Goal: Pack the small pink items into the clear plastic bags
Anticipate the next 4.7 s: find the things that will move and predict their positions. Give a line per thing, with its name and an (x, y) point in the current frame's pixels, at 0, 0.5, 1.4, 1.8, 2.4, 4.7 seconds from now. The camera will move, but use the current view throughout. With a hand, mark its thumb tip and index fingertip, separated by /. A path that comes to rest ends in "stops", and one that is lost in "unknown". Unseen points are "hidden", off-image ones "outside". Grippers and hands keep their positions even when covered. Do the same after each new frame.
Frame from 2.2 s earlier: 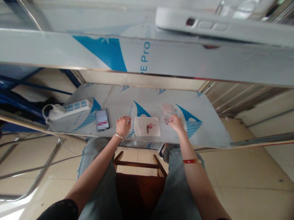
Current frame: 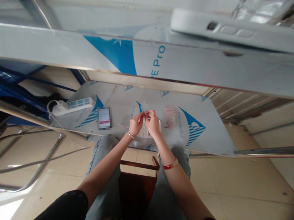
clear plastic bag: (144, 110) (144, 111) (145, 114) (144, 114) (144, 116) (143, 126)
left hand: (142, 117)/(145, 112) (142, 116)/(146, 114) (144, 117)/(143, 115) (141, 116)/(144, 115) (144, 119)/(147, 111) (149, 131)/(145, 116)

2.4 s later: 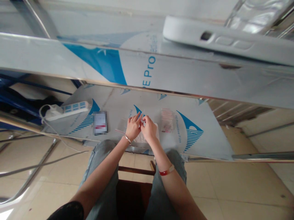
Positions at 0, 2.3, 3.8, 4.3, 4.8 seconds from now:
clear plastic bag: (141, 120) (140, 130) (140, 130) (140, 128) (142, 129)
left hand: (141, 123)/(144, 115) (146, 136)/(142, 120) (145, 134)/(142, 121) (144, 132)/(142, 123) (147, 134)/(144, 124)

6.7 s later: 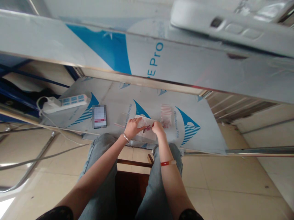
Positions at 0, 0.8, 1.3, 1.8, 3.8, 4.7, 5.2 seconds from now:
small pink item: (151, 126) (148, 118) (146, 118) hidden hidden hidden hidden
small pink item: hidden hidden hidden hidden hidden (148, 128) (149, 118)
right hand: (152, 127)/(152, 125) (148, 117)/(148, 118) (146, 119)/(146, 120) (150, 117)/(149, 117) (152, 125)/(152, 124) (148, 128)/(150, 126) (148, 118)/(148, 118)

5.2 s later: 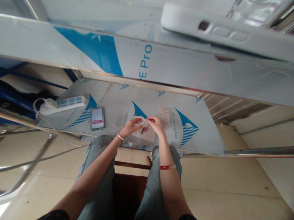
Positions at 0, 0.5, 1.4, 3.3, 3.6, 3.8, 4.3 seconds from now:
small pink item: hidden hidden hidden hidden hidden (145, 129) (143, 118)
right hand: (146, 119)/(146, 120) (143, 120)/(142, 121) (144, 131)/(147, 128) unknown

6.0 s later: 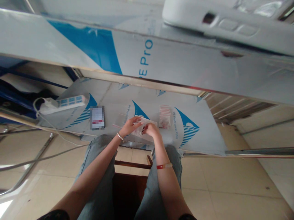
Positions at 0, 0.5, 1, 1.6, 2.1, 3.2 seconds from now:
small pink item: hidden hidden hidden (144, 129) (147, 121) (141, 125)

